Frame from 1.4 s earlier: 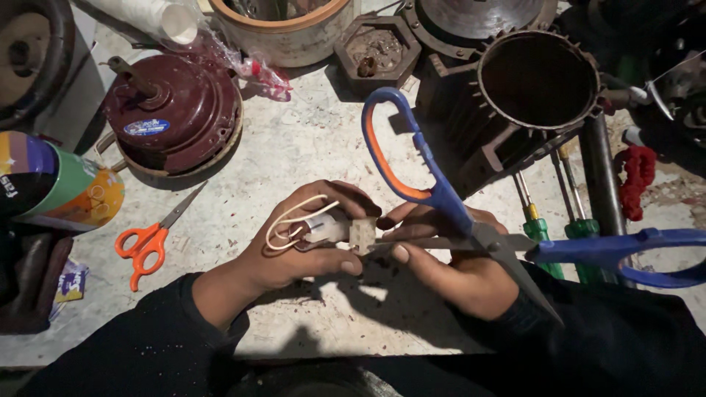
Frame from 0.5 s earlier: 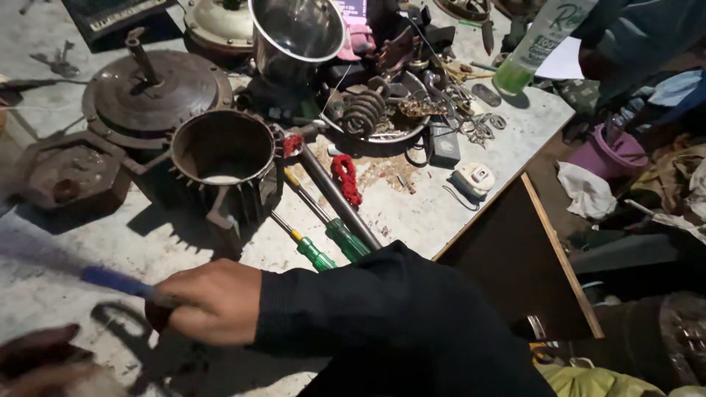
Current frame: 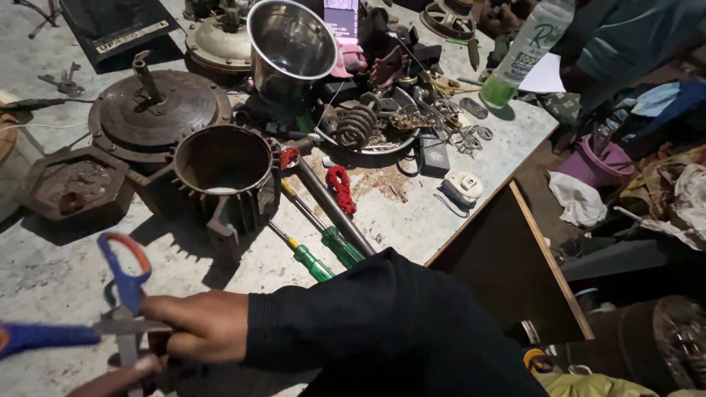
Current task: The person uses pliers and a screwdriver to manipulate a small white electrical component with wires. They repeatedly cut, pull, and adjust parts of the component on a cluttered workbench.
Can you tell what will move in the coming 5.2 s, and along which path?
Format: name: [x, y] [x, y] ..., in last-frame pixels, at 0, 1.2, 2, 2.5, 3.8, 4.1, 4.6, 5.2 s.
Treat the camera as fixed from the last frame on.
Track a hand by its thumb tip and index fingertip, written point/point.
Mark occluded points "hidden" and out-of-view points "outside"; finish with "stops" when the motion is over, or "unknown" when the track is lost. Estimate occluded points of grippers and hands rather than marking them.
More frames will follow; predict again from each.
large blue-handled scissors: [125, 326] [138, 285] [170, 324] [161, 313] [218, 275] [219, 276] [226, 280] [210, 264]
small white electrical component with wires: hidden hidden outside outside [67, 393] [62, 394] outside outside
left hand: outside/[83, 357] outside/[127, 366] outside/[154, 378] outside/[101, 379] [100, 392]/[82, 356] [95, 395]/[71, 356] outside/[143, 379] outside/[45, 360]
right hand: [177, 344]/[137, 308] [151, 344]/[132, 315] [154, 381]/[158, 360] [148, 356]/[145, 348] [168, 333]/[151, 322] [169, 339]/[154, 332] [189, 354]/[193, 348] [172, 326]/[160, 308]

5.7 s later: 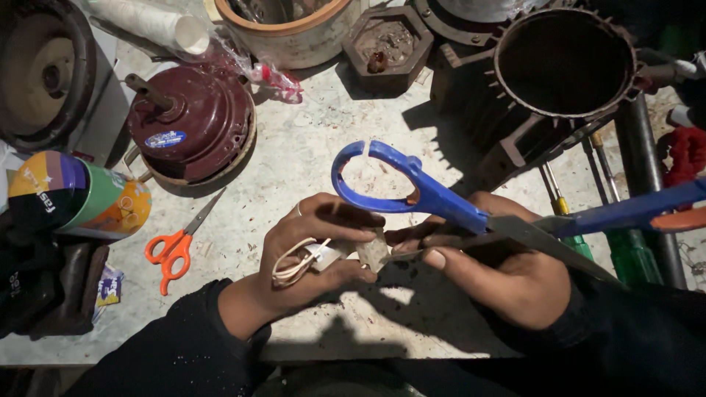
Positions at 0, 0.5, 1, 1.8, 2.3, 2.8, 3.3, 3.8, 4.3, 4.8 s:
large blue-handled scissors: [516, 228] [500, 242] [498, 238] [485, 211] [501, 274] [494, 219] [495, 210] [484, 210] [492, 249] [430, 335]
small white electrical component with wires: [347, 251] [338, 258] [338, 238] [339, 254] [360, 260] [347, 266] [341, 238] [339, 242] [330, 232] hidden
left hand: [370, 280]/[365, 237] [375, 276]/[364, 233] [367, 258]/[364, 219] [365, 253]/[378, 231] [371, 237]/[399, 264] [346, 247]/[386, 241] [355, 261]/[359, 220] [359, 269]/[358, 226] [347, 238]/[351, 212] [468, 265]/[475, 249]
right hand: [443, 263]/[440, 237] [421, 262]/[424, 235] [422, 258]/[430, 249] [420, 230]/[408, 222] [434, 279]/[441, 276] [424, 266]/[420, 249] [420, 242]/[415, 222] [413, 243]/[394, 234] [415, 259]/[425, 251] [455, 298]/[437, 265]

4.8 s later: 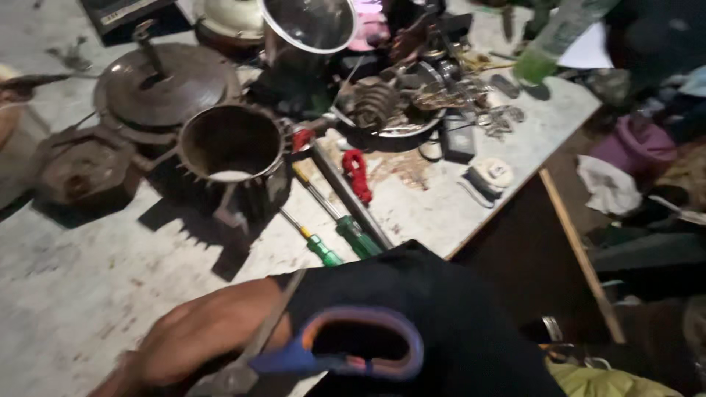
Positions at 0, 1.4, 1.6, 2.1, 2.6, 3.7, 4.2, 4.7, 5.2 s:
large blue-handled scissors: [234, 378] [235, 231] [232, 234] [273, 279] [256, 239] [251, 240] [248, 294] [270, 312] [275, 240]
small white electrical component with wires: hidden [135, 308] [134, 310] [157, 291] [105, 328] [115, 338] [119, 326] [106, 328] [106, 331]
left hand: [246, 299]/[257, 283] [166, 258]/[184, 256] [161, 260]/[179, 257] [142, 293]/[170, 293] [95, 346]/[137, 301] [160, 359]/[140, 311] [135, 329]/[155, 309] [93, 347]/[138, 313] [134, 357]/[139, 307]
right hand: [242, 332]/[216, 315] [200, 272]/[190, 270] [195, 276]/[186, 271] [210, 307]/[199, 296] [199, 292]/[200, 287] [195, 287]/[192, 283] [190, 330]/[164, 321] [213, 335]/[178, 324] [211, 298]/[206, 291]

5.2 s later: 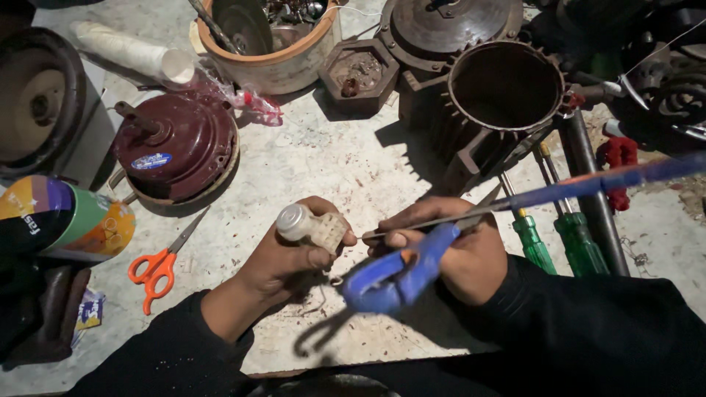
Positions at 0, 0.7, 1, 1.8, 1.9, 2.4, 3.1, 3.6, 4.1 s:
large blue-handled scissors: [480, 212] [401, 174] [388, 179] [383, 178] [383, 178] [383, 178] [368, 196] [379, 206] [368, 199]
small white electrical component with wires: [311, 227] [318, 235] [319, 255] [318, 230] [315, 232] [322, 248] [315, 228] [313, 224] [308, 220]
left hand: [325, 259]/[335, 218] [332, 246]/[328, 212] [325, 258]/[333, 232] [331, 249]/[332, 209] [320, 244]/[332, 209] [326, 276]/[335, 230] [324, 246]/[330, 212] [323, 235]/[327, 202] [320, 234]/[325, 196]
right hand: [396, 241]/[391, 231] [376, 226]/[381, 216] [381, 231]/[398, 230] [373, 247]/[367, 224] [372, 247]/[368, 224] [376, 228]/[380, 212] [381, 231]/[383, 218] [396, 222]/[410, 211] [526, 226]/[544, 214]

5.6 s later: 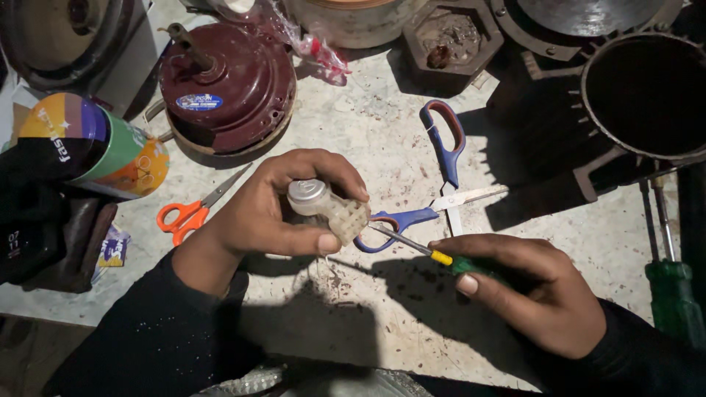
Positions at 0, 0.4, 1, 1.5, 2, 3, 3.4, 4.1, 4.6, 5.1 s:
small white electrical component with wires: [329, 208] [327, 214] [336, 221] [336, 219] [335, 218] [338, 214] [332, 211] [336, 215] [334, 216] [340, 223]
small green screwdriver with yellow collar: [442, 258] [437, 260] [437, 251] [434, 250] [432, 252] [434, 251] [425, 246] [430, 247] [430, 247] [438, 253]
left hand: [330, 247]/[356, 200] [334, 254]/[358, 209] [346, 255]/[367, 218] [346, 253]/[366, 217] [346, 250]/[364, 212] [348, 247]/[365, 209] [342, 242]/[357, 205] [344, 246]/[358, 211] [344, 247]/[357, 209] [346, 252]/[348, 222]
right hand: [466, 284]/[448, 248] [457, 285]/[441, 255] [458, 271]/[451, 241] [461, 279]/[458, 234] [479, 285]/[454, 234] [462, 282]/[456, 235] [478, 281]/[443, 237] [482, 285]/[450, 240] [479, 295]/[454, 235] [467, 284]/[447, 270]

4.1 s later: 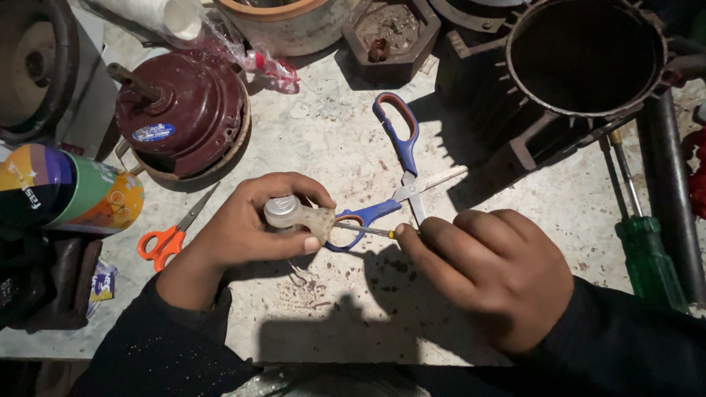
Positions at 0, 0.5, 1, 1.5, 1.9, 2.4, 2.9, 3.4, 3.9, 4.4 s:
small green screwdriver with yellow collar: [395, 235] [397, 235] [404, 240] [402, 240] [400, 247] [400, 246] [398, 245] [404, 248] [404, 238] [412, 242]
left hand: [312, 246]/[323, 210] [312, 247]/[321, 208] [310, 252]/[312, 222] [292, 252]/[313, 213] [292, 251]/[318, 206] [295, 252]/[318, 207] [298, 254]/[318, 209] [308, 257]/[315, 216] [320, 251]/[332, 213] [317, 244]/[328, 206]
right hand: [446, 265]/[404, 225] [446, 275]/[410, 219] [430, 266]/[405, 254] [444, 271]/[403, 225] [431, 286]/[402, 234] [423, 281]/[401, 234] [423, 283]/[399, 236] [427, 270]/[402, 241] [458, 272]/[404, 219] [429, 271]/[411, 232]

